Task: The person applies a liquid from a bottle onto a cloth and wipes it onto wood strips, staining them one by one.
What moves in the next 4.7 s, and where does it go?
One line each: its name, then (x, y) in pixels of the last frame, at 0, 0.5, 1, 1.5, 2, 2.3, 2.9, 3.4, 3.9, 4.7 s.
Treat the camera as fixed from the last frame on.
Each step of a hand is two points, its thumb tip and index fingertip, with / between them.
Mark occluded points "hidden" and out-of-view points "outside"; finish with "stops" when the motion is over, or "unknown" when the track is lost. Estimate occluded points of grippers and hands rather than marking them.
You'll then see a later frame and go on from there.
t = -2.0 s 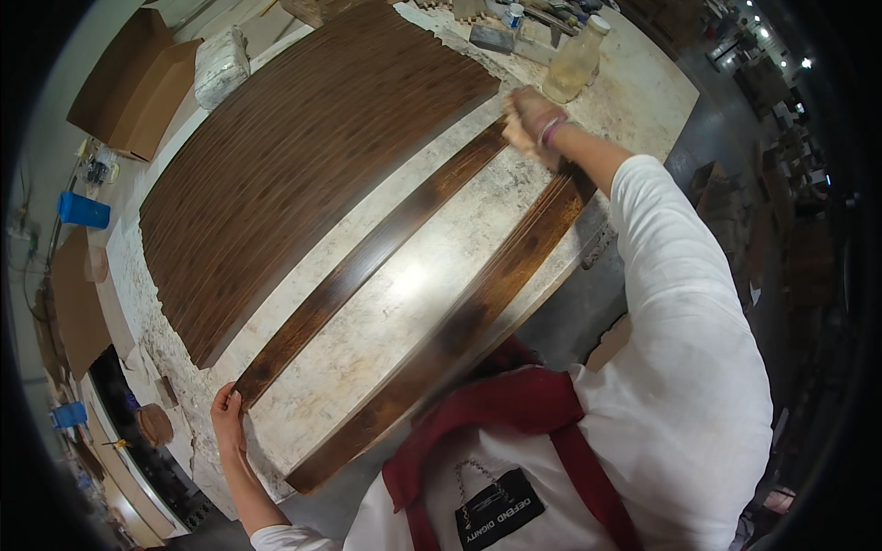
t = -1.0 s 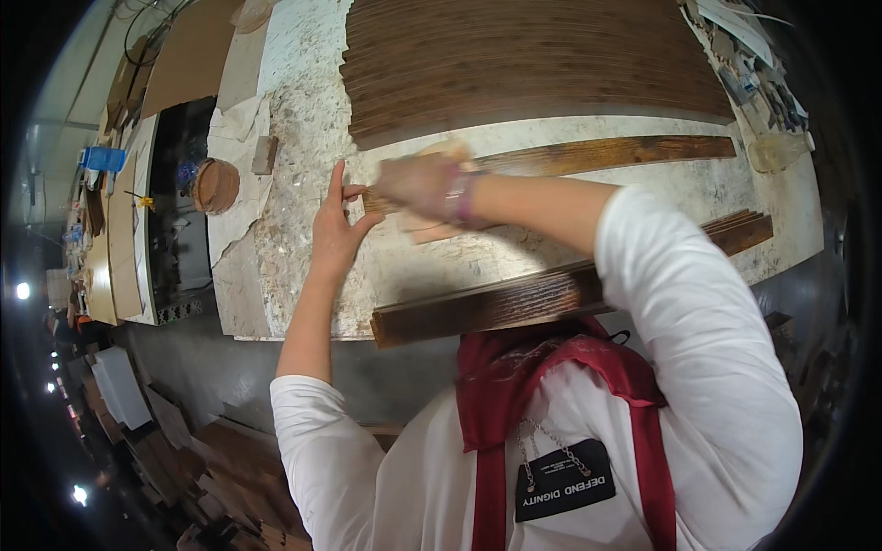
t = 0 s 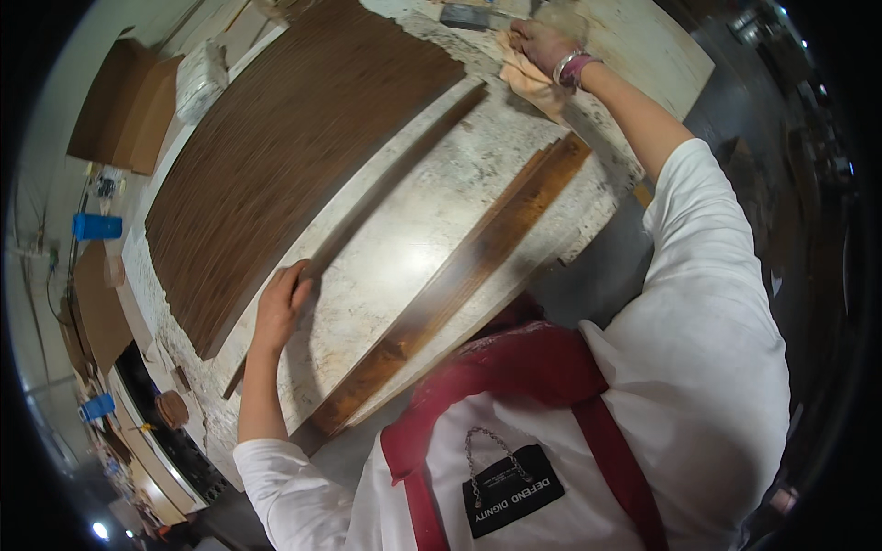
peach cloth rag: (529, 79) (523, 114) (375, 162) (299, 247) (242, 314) (274, 313) (332, 245) (471, 128) (251, 344) (441, 163)
dark stained wood strip: (358, 216) (394, 270) (392, 297) stops
dark stained wood strip: hidden hidden (283, 249) (284, 264) (335, 224) (330, 247) (335, 262) (339, 250) (343, 254) (358, 226)
left hand: (311, 285)/(301, 264) (335, 323)/(330, 300) (228, 356)/(201, 351) (239, 369)/(213, 351) (239, 370)/(236, 365) (248, 369)/(244, 362) (232, 367)/(236, 362) (231, 381)/(223, 370) (252, 387)/(216, 369) (300, 318)/(269, 280)
right hand: (512, 40)/(506, 33) (504, 82)/(498, 71) (345, 136)/(341, 123) (279, 236)/(275, 221) (226, 301)/(227, 297) (257, 341)/(263, 336) (318, 268)/(323, 262) (451, 94)/(441, 78) (244, 390)/(247, 385) (425, 136)/(414, 134)

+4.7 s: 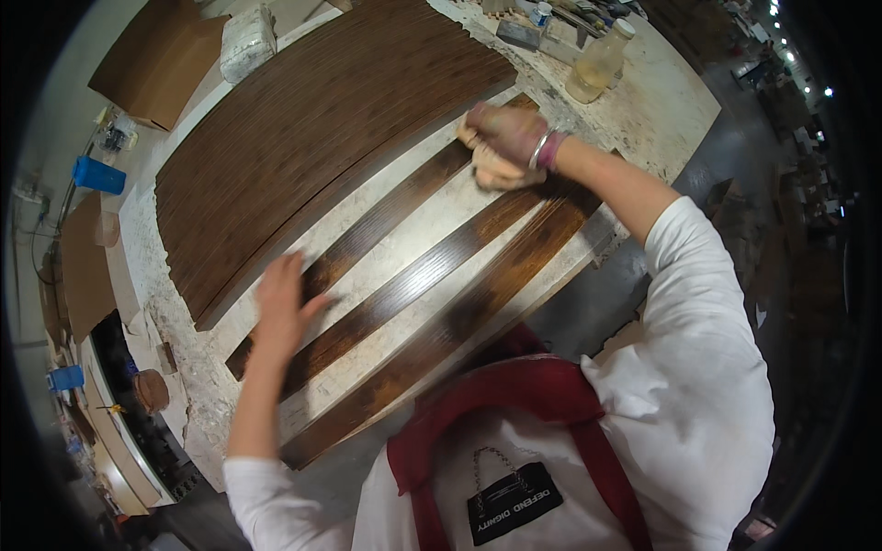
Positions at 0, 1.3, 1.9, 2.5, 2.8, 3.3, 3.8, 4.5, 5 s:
peach cloth rag: (493, 158) (345, 181) (372, 180) (442, 159) (488, 134) (341, 244) (265, 332) (329, 240) (517, 93)
dark stained wood strip: (379, 220) (398, 270) stops
dark stained wood strip: (335, 187) (304, 231) (327, 247) (357, 225) (362, 226) (346, 238) (355, 224) (349, 249) (369, 226)
left hand: (328, 298)/(301, 251) (245, 289)/(242, 259) (266, 306)/(265, 285) (278, 317)/(263, 287) (284, 310)/(270, 280) (246, 341)/(227, 320) (248, 344)/(228, 326) (249, 342)/(228, 324) (277, 319)/(253, 284)
right hand: (483, 130)/(470, 127) (309, 214)/(310, 212) (324, 233)/(323, 233) (432, 138)/(428, 138) (509, 93)/(505, 89) (323, 227)/(334, 227) (246, 326)/(253, 317) (312, 255)/(308, 253) (528, 45)/(529, 32)

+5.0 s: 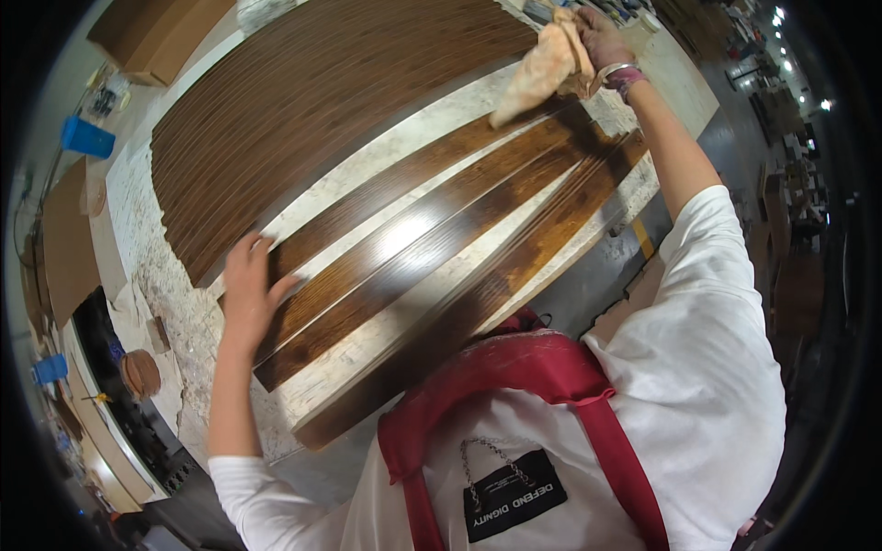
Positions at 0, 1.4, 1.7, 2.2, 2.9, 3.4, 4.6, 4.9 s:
peach cloth rag: (549, 66) (651, 124) (626, 111) (516, 88) (497, 90) (374, 152) (519, 65) (389, 132)
dark stained wood strip: (434, 248) (442, 248) (457, 275) stops
dark stained wood strip: (411, 227) (431, 233) (444, 262) stops
dark stained wood strip: (386, 186) (425, 220) (436, 253) stops
dark stained wood strip: (361, 146) (361, 146) (361, 146) (355, 146) (361, 158) (350, 161) (350, 175) (343, 177)
left hand: (292, 280)/(268, 240) (421, 245)/(407, 203) (401, 236)/(377, 189) (307, 201)/(298, 167) (309, 203)/(303, 184) (309, 202)/(304, 191) (252, 270)/(233, 251) (250, 258)/(242, 253)
right hand: (565, 23)/(565, 12) (681, 106)/(675, 87) (653, 89)/(646, 72) (517, 39)/(513, 34) (487, 49)/(484, 38) (312, 185)/(313, 184) (516, 26)/(506, 20) (347, 169)/(345, 167)

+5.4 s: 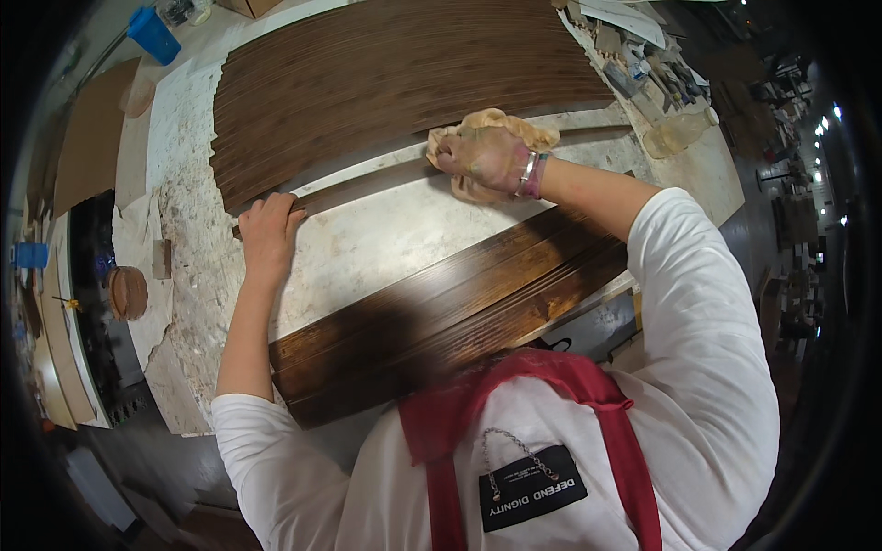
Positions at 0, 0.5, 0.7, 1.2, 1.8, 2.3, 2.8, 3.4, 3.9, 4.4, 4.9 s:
peach cloth rag: (482, 145) (498, 166) (578, 149) (398, 165) (576, 158) (595, 150) (527, 157) (377, 205) (481, 173) stops
dark stained wood strip: (413, 169) (418, 172) (423, 168) (394, 188) (419, 175) (432, 161) (419, 196) (438, 184) (397, 201) stops
left hand: (304, 212)/(296, 204) (306, 210)/(298, 201) (306, 211)/(298, 199) (274, 239)/(268, 231) (271, 223)/(276, 229) (257, 246)/(253, 236) (287, 289)/(258, 242) (288, 284)/(239, 233) (276, 271)/(259, 235) (262, 265)/(260, 247) (271, 269)/(263, 247)
right hand: (445, 166)/(448, 159) (462, 167)/(467, 166) (548, 138)/(553, 132) (403, 163)/(392, 158) (541, 116)/(529, 120) (604, 114)/(601, 115) (477, 161)/(476, 162) (299, 256)/(299, 257) (439, 173)/(433, 173) stops

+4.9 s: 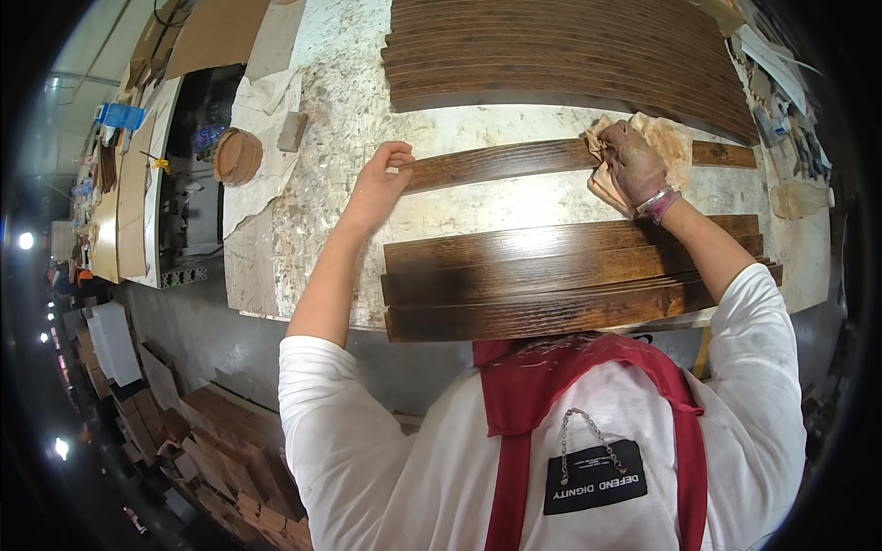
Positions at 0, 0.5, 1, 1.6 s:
peach cloth rag: (641, 158) (642, 160) (558, 154) (603, 160)
left hand: (414, 175)/(411, 152) (421, 184)/(413, 145) (422, 189)/(401, 129) (417, 176)/(420, 145)
right hand: (609, 148)/(604, 137) (605, 142)/(601, 140) (511, 144)/(508, 150) (580, 148)/(573, 139)

